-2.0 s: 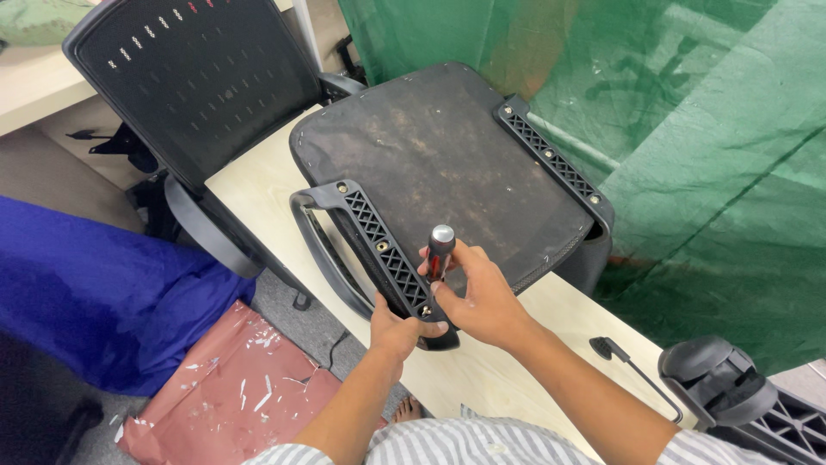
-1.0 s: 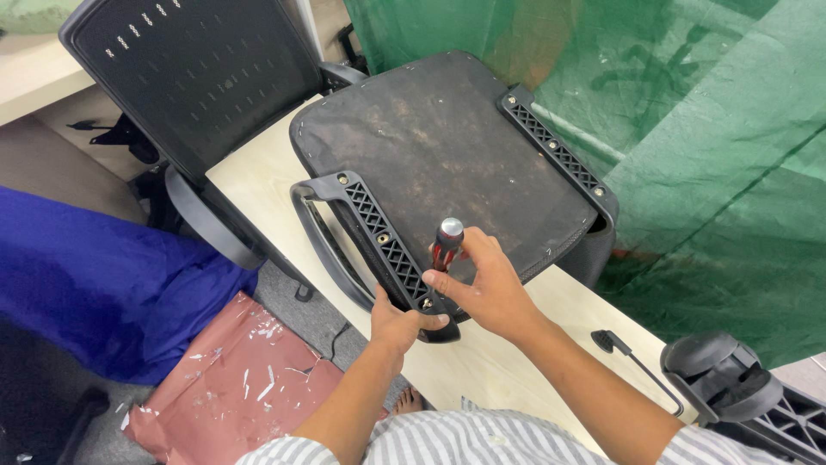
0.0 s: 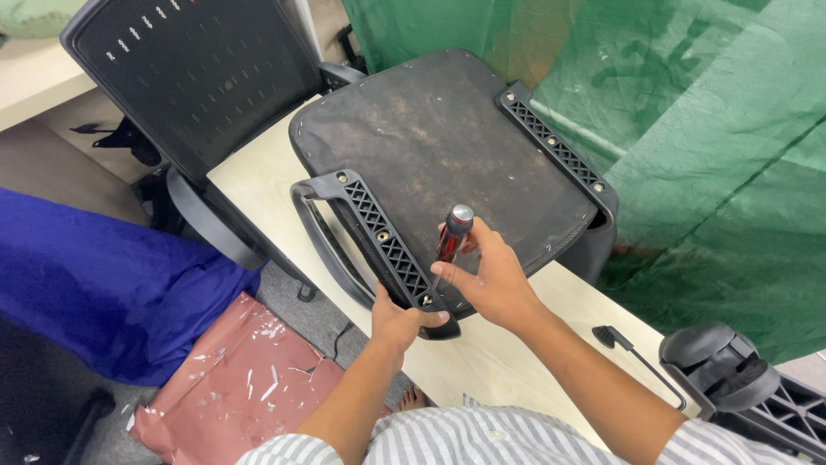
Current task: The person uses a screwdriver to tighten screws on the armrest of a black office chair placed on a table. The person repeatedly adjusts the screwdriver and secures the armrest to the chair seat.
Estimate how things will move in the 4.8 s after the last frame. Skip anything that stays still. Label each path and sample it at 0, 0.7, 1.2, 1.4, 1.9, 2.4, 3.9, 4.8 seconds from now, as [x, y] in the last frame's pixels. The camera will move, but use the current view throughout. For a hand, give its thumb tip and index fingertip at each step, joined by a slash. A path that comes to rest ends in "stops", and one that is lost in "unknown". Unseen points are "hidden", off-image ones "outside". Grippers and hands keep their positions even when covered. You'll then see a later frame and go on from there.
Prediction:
red and black screwdriver: [450, 243] [463, 247] [461, 254] [456, 260] [448, 253] [448, 255] [448, 252] [432, 248]
right hand: [434, 269]/[446, 229] [439, 267]/[456, 236] [450, 277]/[448, 238] [437, 284]/[437, 247] [432, 274]/[439, 251] [433, 274]/[440, 254] [436, 261]/[446, 242] [429, 252]/[433, 219]

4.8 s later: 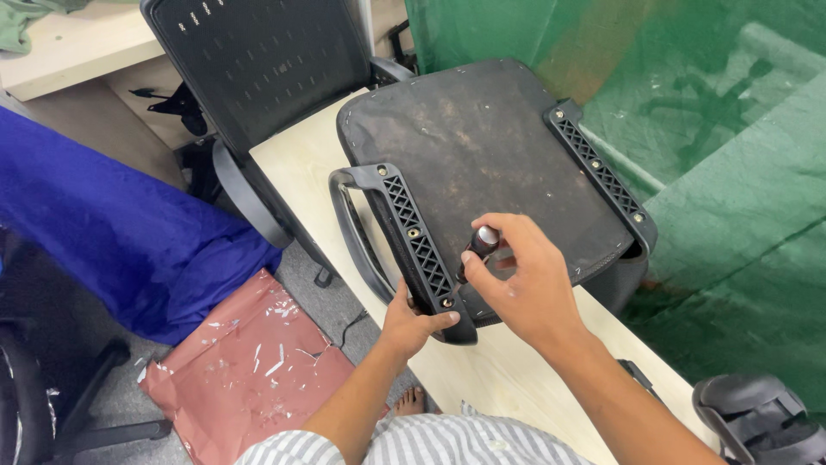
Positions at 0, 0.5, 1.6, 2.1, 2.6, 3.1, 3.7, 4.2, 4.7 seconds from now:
red and black screwdriver: [474, 253] [479, 256] [464, 266] [477, 273] [465, 272] stops
left hand: [456, 319]/[424, 275] [456, 317]/[427, 276] [453, 319]/[426, 278] [457, 329]/[423, 280] [453, 324]/[423, 290] [447, 311]/[443, 301] [449, 312]/[444, 306] [451, 312]/[447, 303] [456, 314]/[451, 297]
right hand: [470, 257]/[478, 225] [479, 259]/[478, 227] [461, 258]/[463, 226] [493, 260]/[494, 225] [472, 263]/[489, 223] [473, 263]/[467, 230] [457, 263]/[471, 222] [453, 259]/[460, 235] [463, 256]/[476, 223]

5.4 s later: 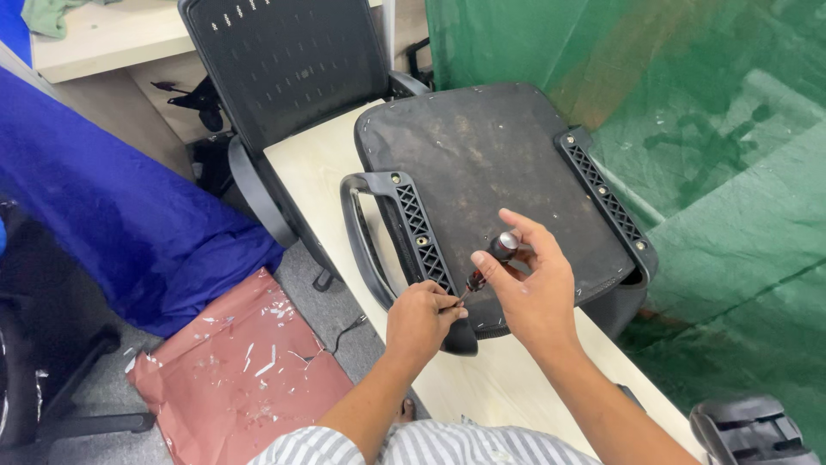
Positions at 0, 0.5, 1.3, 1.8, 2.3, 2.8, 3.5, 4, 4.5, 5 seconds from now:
red and black screwdriver: [485, 267] [480, 260] [477, 261] [481, 261] [488, 261] [479, 255] [484, 260] [461, 263] [476, 258] [488, 254]
right hand: [477, 259]/[500, 216] [463, 270]/[483, 230] [476, 262]/[479, 228] [465, 272]/[488, 245] [458, 271]/[482, 246] [463, 274]/[475, 249] [463, 278]/[486, 265] [456, 286]/[460, 267] [454, 282]/[468, 259] [461, 272]/[476, 257]

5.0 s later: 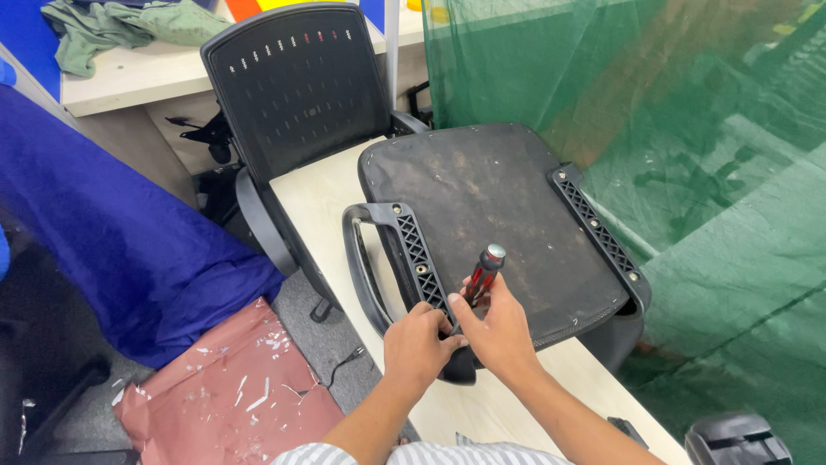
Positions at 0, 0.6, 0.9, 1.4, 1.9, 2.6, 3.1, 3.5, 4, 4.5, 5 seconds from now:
red and black screwdriver: [480, 282] [476, 281] [474, 291] [466, 289] [465, 296] [471, 275] [475, 282] [478, 286] [473, 288] stops
left hand: [464, 345]/[444, 338] [464, 343]/[442, 338] [459, 339]/[442, 312] [462, 337]/[419, 323] [457, 348]/[426, 340] [447, 340]/[426, 323] [451, 346]/[430, 329] stops
right hand: [455, 300]/[469, 285] [460, 306]/[478, 283] [449, 307]/[470, 291] [450, 309]/[470, 289] [448, 312]/[467, 299] [461, 299]/[477, 263] [461, 302]/[468, 266] [466, 292]/[480, 265] [472, 287]/[489, 249] [472, 274]/[471, 250] [481, 278]/[491, 243]

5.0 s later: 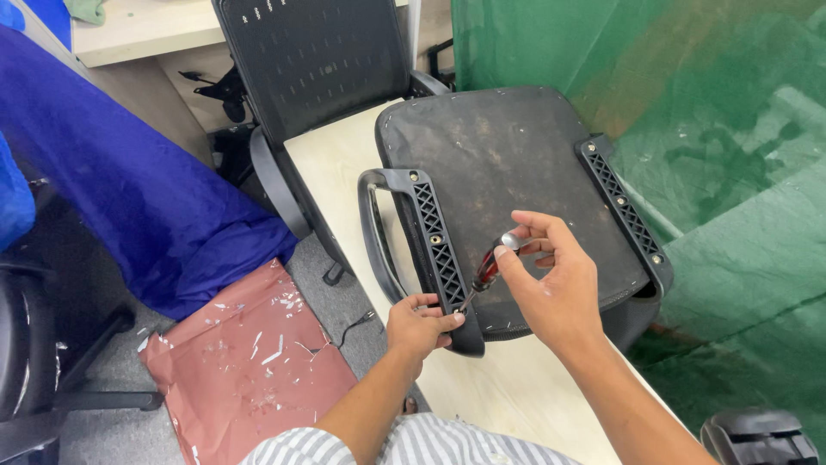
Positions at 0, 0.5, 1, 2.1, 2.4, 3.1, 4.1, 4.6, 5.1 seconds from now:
right hand: [503, 254]/[516, 217] [492, 245]/[504, 228] [508, 243]/[510, 220] [487, 243]/[499, 226] [496, 242]/[503, 219] [483, 245]/[508, 213] [478, 252]/[485, 223] [472, 256]/[486, 231] [496, 251]/[493, 220]

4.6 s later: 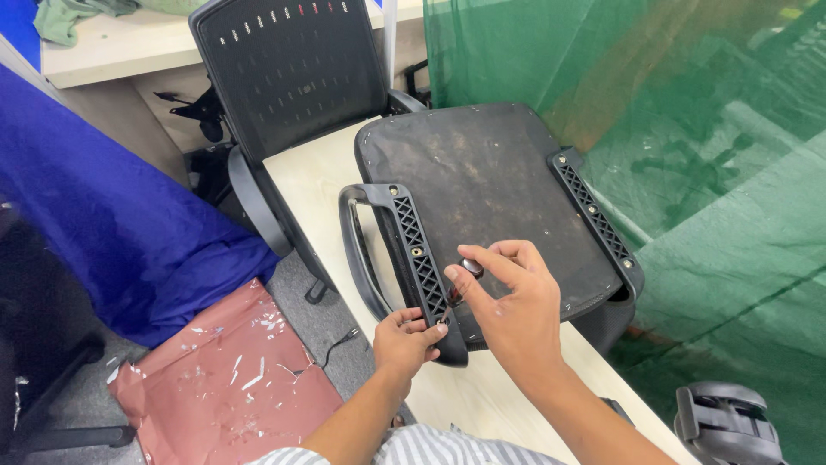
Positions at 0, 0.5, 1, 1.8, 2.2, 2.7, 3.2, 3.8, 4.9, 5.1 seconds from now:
left hand: [442, 328]/[424, 315] [444, 328]/[425, 315] [444, 329]/[424, 315] [444, 328]/[425, 315] [442, 327]/[423, 314] [440, 326]/[423, 313] [443, 328]/[426, 315] [445, 329]/[431, 323] [459, 317]/[452, 300] [454, 315]/[446, 302]
right hand: [453, 274]/[465, 248] [475, 267]/[471, 237] [467, 263]/[478, 241] [469, 276]/[483, 261] [482, 281]/[473, 249] [476, 285]/[489, 282] [478, 304]/[465, 292] [475, 291]/[484, 271] [456, 299]/[461, 258] [447, 303]/[457, 265]

